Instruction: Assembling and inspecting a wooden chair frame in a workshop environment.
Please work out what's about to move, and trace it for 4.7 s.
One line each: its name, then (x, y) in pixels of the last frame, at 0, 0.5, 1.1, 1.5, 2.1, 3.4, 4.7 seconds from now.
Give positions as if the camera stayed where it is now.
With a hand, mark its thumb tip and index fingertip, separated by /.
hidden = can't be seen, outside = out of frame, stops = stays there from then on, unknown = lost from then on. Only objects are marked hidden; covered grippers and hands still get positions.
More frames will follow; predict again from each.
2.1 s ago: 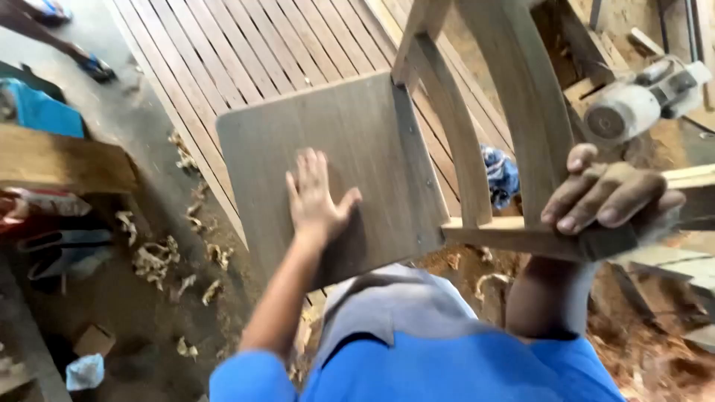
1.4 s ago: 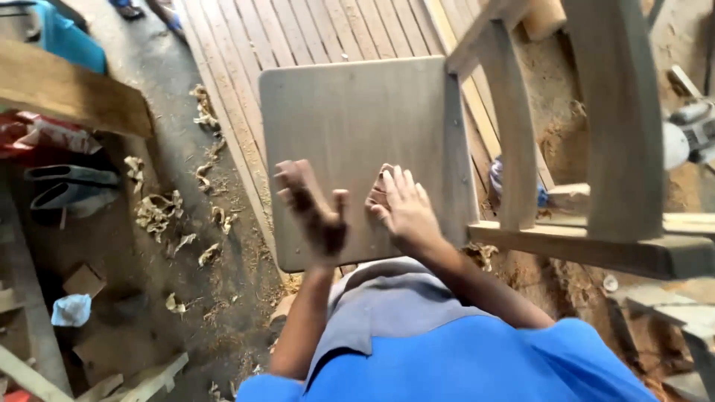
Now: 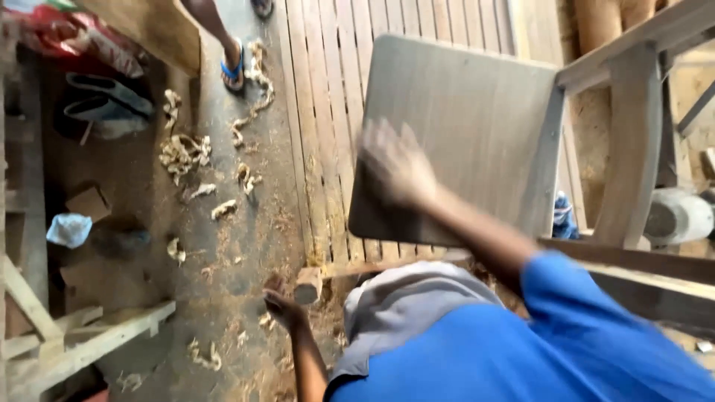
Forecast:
small brown piece of sandpaper: (378, 163) (406, 138) (384, 134) (390, 78) (458, 84) (471, 99) (534, 190)
left hand: (263, 293)/(276, 275) (361, 181)/(353, 196) (336, 216)/(330, 210) (349, 221)/(324, 205) (378, 211)/(345, 174) (421, 108)/(403, 72) (413, 110)/(402, 77)
right hand: (378, 172)/(362, 136) (401, 146)/(395, 111) (375, 146)/(368, 111) (378, 75)/(382, 45) (444, 83)/(458, 60) (449, 100)/(463, 75) (507, 198)/(532, 174)

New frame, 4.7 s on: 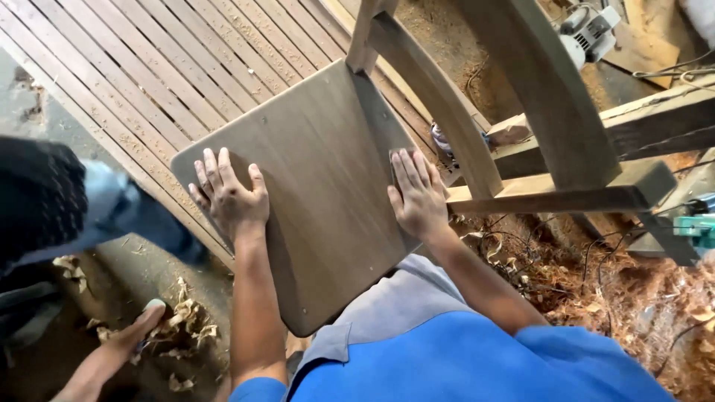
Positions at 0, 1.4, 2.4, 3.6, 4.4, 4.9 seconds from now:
small brown piece of sandpaper: (404, 168) (407, 150) (420, 163) hidden (490, 151) (495, 198)
left hand: (256, 170)/(223, 150) (255, 171)/(228, 151) (268, 183)/(244, 162) (378, 209)/(367, 183) (500, 242)/(481, 165) (506, 224)/(509, 214)
right hand: (389, 188)/(393, 156) (371, 162)/(399, 136) (435, 260)/(431, 256) (546, 195)/(622, 170) (510, 201)/(512, 138) (569, 122)/(595, 66)

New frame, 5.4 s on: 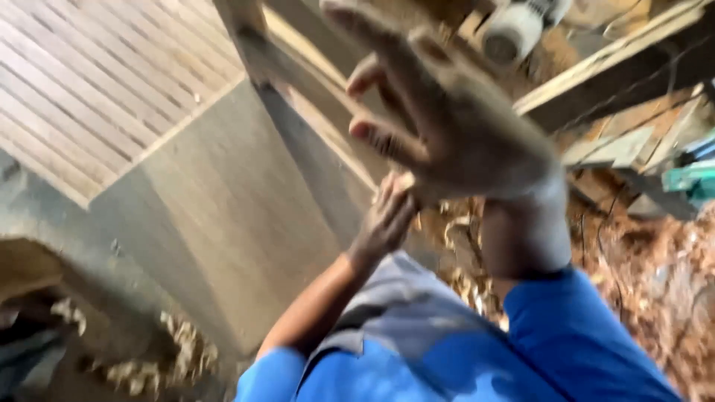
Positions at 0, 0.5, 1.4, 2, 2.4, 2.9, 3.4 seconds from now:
small brown piece of sandpaper: (377, 204) (381, 208) (311, 88) (266, 46) (315, 102) (350, 132) (370, 157)
left hand: (408, 225)/(410, 205) (383, 221)/(366, 192) (289, 102)/(315, 79) (257, 74)/(275, 45) (307, 120)/(330, 96) (336, 140)/(363, 132) (344, 155)/(377, 146)
right hand: (349, 129)/(345, 28) (351, 129)/(341, 26) (364, 123)/(343, 22) (363, 106)/(341, 28) (361, 110)/(338, 41) (359, 107)/(336, 41) (361, 97)/(338, 41)

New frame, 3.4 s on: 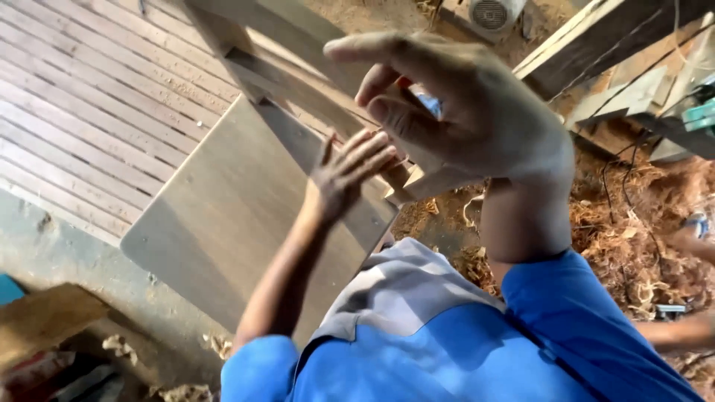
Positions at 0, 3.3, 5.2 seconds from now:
small brown piece of sandpaper: (380, 152) (212, 93) (255, 68)
left hand: (354, 154)/(385, 140) (236, 92)/(215, 73) (235, 59)/(224, 41)
right hand: (369, 101)/(337, 52) (497, 134)/(487, 141) (557, 148)/(524, 156)

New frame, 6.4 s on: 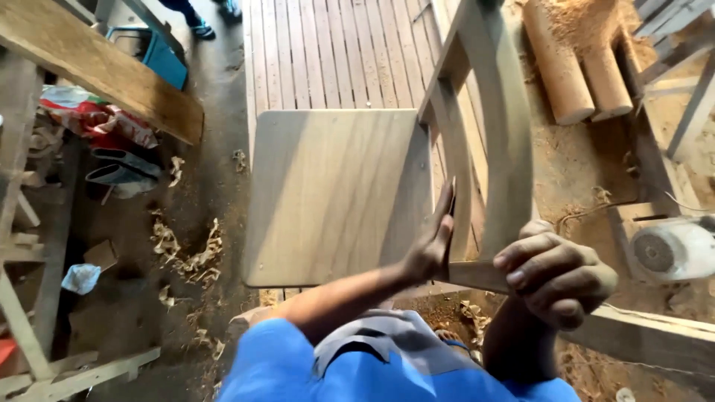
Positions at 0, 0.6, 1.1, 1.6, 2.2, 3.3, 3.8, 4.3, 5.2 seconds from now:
small brown piece of sandpaper: (451, 199) (452, 248) (441, 92) (305, 201) (382, 248) (385, 144) (396, 122) (367, 176) (389, 208)
left hand: (449, 218)/(449, 184) (448, 262)/(454, 223) (443, 102)/(437, 77) (282, 221)/(296, 201) (364, 267)/(376, 240) (264, 206)/(268, 218) (270, 209)/(268, 216) unknown
right hand: (563, 304)/(536, 299) (560, 302)/(532, 297) (562, 302)/(526, 296) (519, 373)/(512, 344) (394, 253)/(392, 237) (366, 146)/(382, 123) (370, 133)/(393, 109) (348, 189)/(363, 158) (363, 216)/(387, 192)

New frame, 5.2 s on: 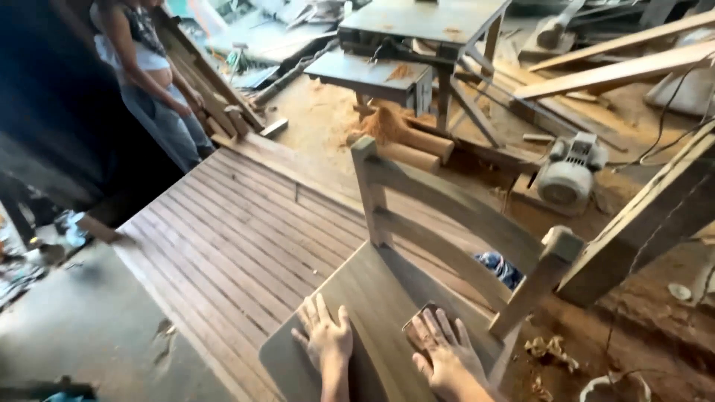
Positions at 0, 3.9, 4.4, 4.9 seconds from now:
small brown piece of sandpaper: (425, 325) (331, 356) (382, 383) (343, 351)
left hand: (340, 307)/(315, 293) (366, 337)/(327, 331) (431, 373)/(374, 356) (354, 340)/(322, 321)

